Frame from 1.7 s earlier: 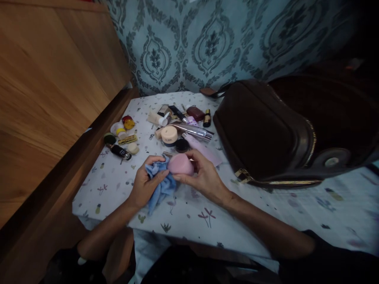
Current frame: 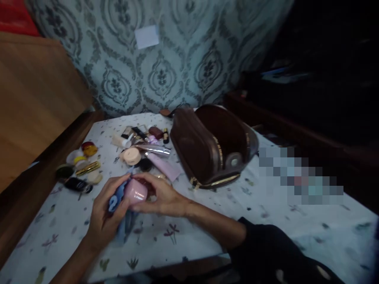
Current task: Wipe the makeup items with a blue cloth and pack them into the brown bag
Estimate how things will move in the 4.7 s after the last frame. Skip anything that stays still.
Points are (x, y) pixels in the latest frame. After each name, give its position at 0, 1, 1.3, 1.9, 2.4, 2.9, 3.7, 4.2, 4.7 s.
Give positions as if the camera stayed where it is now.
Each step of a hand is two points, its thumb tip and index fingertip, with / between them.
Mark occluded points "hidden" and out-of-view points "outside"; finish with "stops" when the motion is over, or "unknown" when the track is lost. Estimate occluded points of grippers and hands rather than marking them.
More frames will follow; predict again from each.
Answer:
blue cloth: (120, 207) (198, 123) (212, 145) (205, 163) (203, 164) (202, 165) (199, 165) (195, 168) (174, 173)
pink round jar: (136, 192) (215, 136) (242, 114) (203, 135) hidden hidden (199, 139) (197, 138) hidden
left hand: (127, 194)/(130, 176) (205, 110)/(196, 127) (221, 112)/(218, 117) (205, 138)/(209, 138) (201, 141)/(206, 139) (200, 141)/(205, 139) (199, 141)/(204, 138) (198, 141)/(202, 138) (173, 153)/(178, 144)
right hand: (130, 212)/(130, 179) (204, 153)/(217, 116) (227, 128)/(239, 100) (201, 142)/(202, 132) unknown

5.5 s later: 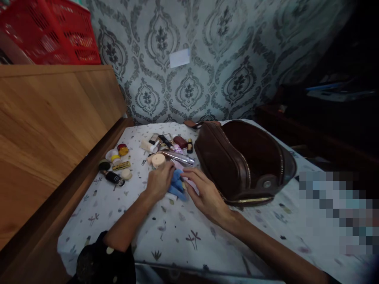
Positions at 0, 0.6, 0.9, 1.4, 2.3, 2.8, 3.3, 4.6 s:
blue cloth: (176, 185) (140, 163) (130, 155) (133, 157) (136, 175) (139, 186) (143, 200) (154, 196)
amber jar with gold lid: (123, 150) (123, 150) (123, 150) (132, 147) (144, 164) (150, 179) (157, 198) (166, 193)
left hand: (171, 169)/(175, 167) (133, 154)/(131, 153) (123, 154)/(123, 147) (132, 146)/(132, 144) (142, 159)/(145, 158) unknown
right hand: (188, 182)/(179, 177) (164, 193)/(159, 188) (166, 189)/(159, 188) (174, 196)/(162, 188) (167, 192)/(160, 188) (166, 193)/(165, 191) (162, 208)/(157, 186) (163, 201)/(158, 184)

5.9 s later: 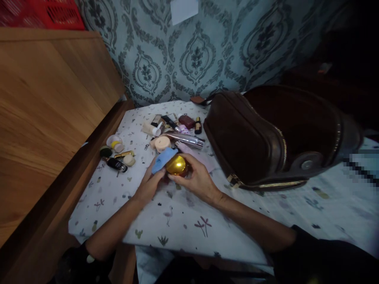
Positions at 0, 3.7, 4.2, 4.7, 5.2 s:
blue cloth: (162, 159) (293, 183) (295, 186) (304, 196) (189, 159)
amber jar with gold lid: (177, 166) (250, 143) (248, 143) hidden hidden
left hand: (166, 166)/(168, 156) (275, 181)/(294, 173) (280, 187)/(293, 175) (279, 195)/(297, 187) (183, 162)/(189, 154)
right hand: (168, 174)/(174, 159) (245, 149)/(247, 144) (240, 143)/(243, 141) unknown

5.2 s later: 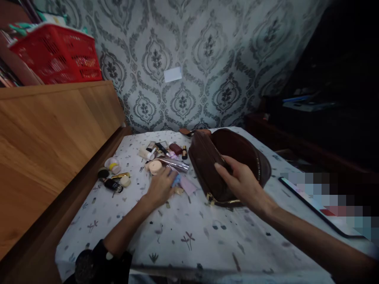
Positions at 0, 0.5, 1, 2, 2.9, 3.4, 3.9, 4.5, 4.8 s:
blue cloth: (176, 181) (162, 171) (174, 142) (175, 137) (176, 180) (183, 184) (171, 196) (174, 183) (172, 187)
dark red bottle with white cap: (176, 148) (176, 148) (176, 148) (179, 145) (180, 190) (183, 193) (181, 190) (180, 195) (180, 196)
left hand: (172, 183)/(177, 176) (158, 173)/(166, 168) (178, 144)/(174, 141) (182, 137)/(178, 137) (174, 176)/(174, 172) (183, 187)/(184, 187) (173, 194)/(174, 198) (176, 183)/(181, 181) (176, 186)/(179, 189)
right hand: (215, 163)/(211, 159) (187, 193)/(176, 181) (181, 188)/(176, 175) (183, 184)/(179, 177) (188, 175)/(183, 174) (187, 176)/(184, 175) (184, 177)/(184, 177) (183, 180)/(179, 177) (184, 179)/(181, 178)

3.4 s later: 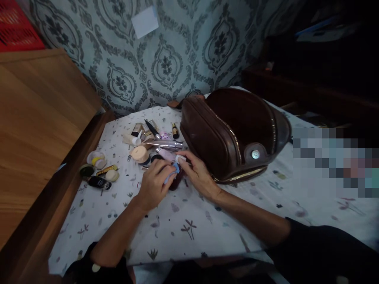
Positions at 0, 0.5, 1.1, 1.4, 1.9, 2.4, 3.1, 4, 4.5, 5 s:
blue cloth: (175, 169) (162, 186) (164, 170) (163, 174) (165, 182) (164, 183) (174, 190) (172, 192) (177, 185) (169, 186)
dark red bottle with white cap: (176, 178) (174, 175) (172, 182) (174, 182) (179, 180) (172, 174) (179, 181) (182, 190) (182, 197) (178, 191)
left hand: (175, 172)/(177, 172) (165, 182)/(167, 186) (166, 169)/(173, 165) (167, 172)/(171, 174) (178, 192)/(174, 185) (175, 187)/(164, 179) (171, 188)/(171, 192) (169, 191)/(172, 189) (176, 185)/(184, 184) (170, 188)/(177, 180)
right hand: (179, 158)/(175, 157) (175, 161)/(175, 159) (174, 164)/(169, 161) (175, 163)/(172, 162) (180, 160)/(174, 160) (175, 166)/(170, 158) (181, 171)/(175, 167) (193, 184)/(185, 175) (194, 195)/(184, 187) (186, 190)/(186, 182)

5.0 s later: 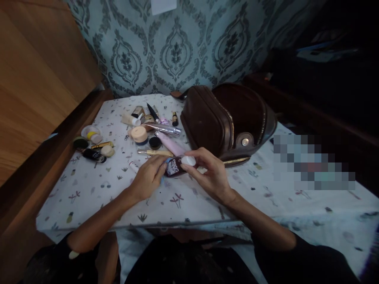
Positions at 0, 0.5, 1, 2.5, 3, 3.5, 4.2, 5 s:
blue cloth: (166, 163) (164, 167) (165, 167) (154, 167) (154, 168) (170, 177) (181, 162) (220, 147)
dark red bottle with white cap: (175, 166) (171, 166) (175, 169) (171, 162) (171, 161) (180, 164) (187, 180) (261, 218)
left hand: (168, 163)/(174, 158) (174, 170)/(173, 154) (171, 168)/(175, 152) (152, 164)/(156, 161) (157, 147)/(157, 154) (172, 154)/(177, 159) (191, 167)/(180, 171) (248, 172)/(238, 182)
right hand: (183, 165)/(184, 158) (171, 163)/(166, 155) (169, 158)/(179, 156) (182, 157)/(184, 157) (187, 160)/(187, 157) (192, 165)/(183, 148) (176, 186)/(180, 177) (281, 242)/(213, 210)

